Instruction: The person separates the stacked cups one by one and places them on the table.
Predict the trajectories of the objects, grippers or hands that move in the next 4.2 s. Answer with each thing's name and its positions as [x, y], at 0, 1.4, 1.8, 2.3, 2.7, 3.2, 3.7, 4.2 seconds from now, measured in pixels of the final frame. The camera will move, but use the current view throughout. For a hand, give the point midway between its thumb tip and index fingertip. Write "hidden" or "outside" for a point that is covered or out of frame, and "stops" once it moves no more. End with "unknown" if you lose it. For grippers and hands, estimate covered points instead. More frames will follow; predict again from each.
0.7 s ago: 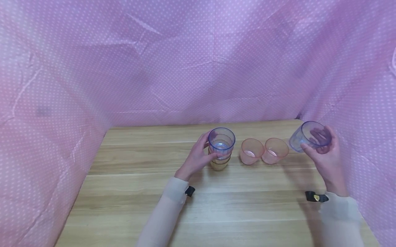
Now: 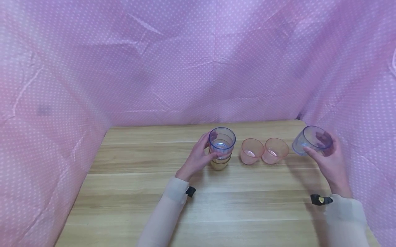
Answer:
blue transparent cup: [312, 141] [301, 150] [298, 151] stops
right hand: [315, 140] [304, 150] [304, 151] [303, 151] [303, 151] [314, 144] [302, 137] [275, 142]

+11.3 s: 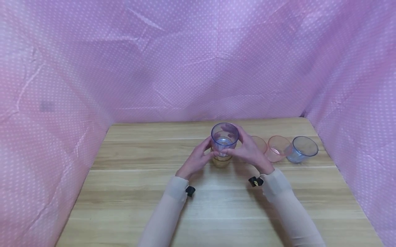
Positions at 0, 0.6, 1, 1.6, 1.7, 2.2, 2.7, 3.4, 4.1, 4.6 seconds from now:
blue transparent cup: [225, 137] [229, 134] [236, 134] [250, 133] [252, 134] [262, 136] [273, 140] [287, 146] [300, 153] [303, 158]
right hand: [222, 138] [227, 133] [233, 133] [247, 134] [249, 134] [259, 137] [271, 141] [287, 145] [301, 153] [306, 158]

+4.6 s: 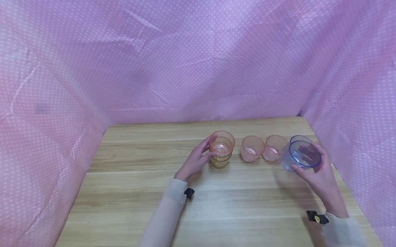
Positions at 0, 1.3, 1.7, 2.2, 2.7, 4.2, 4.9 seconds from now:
blue transparent cup: [301, 156] [312, 166] [312, 168] [312, 170] stops
right hand: [303, 157] [311, 166] [313, 168] [314, 172] [318, 167] [289, 151] [243, 148]

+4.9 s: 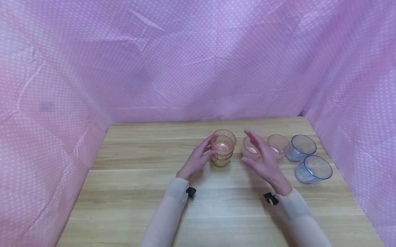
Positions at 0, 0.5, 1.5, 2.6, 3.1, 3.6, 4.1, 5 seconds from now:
right hand: [244, 146] [232, 142] [226, 142] [224, 142] [222, 142] [221, 143] stops

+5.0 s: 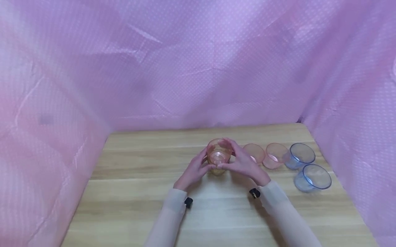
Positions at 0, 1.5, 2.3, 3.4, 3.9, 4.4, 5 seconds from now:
pink transparent cup: [219, 152] [233, 147] [260, 157] [279, 171] [281, 175] [282, 176] [283, 178]
right hand: [219, 153] [231, 149] [261, 158] [279, 172] [283, 177] stops

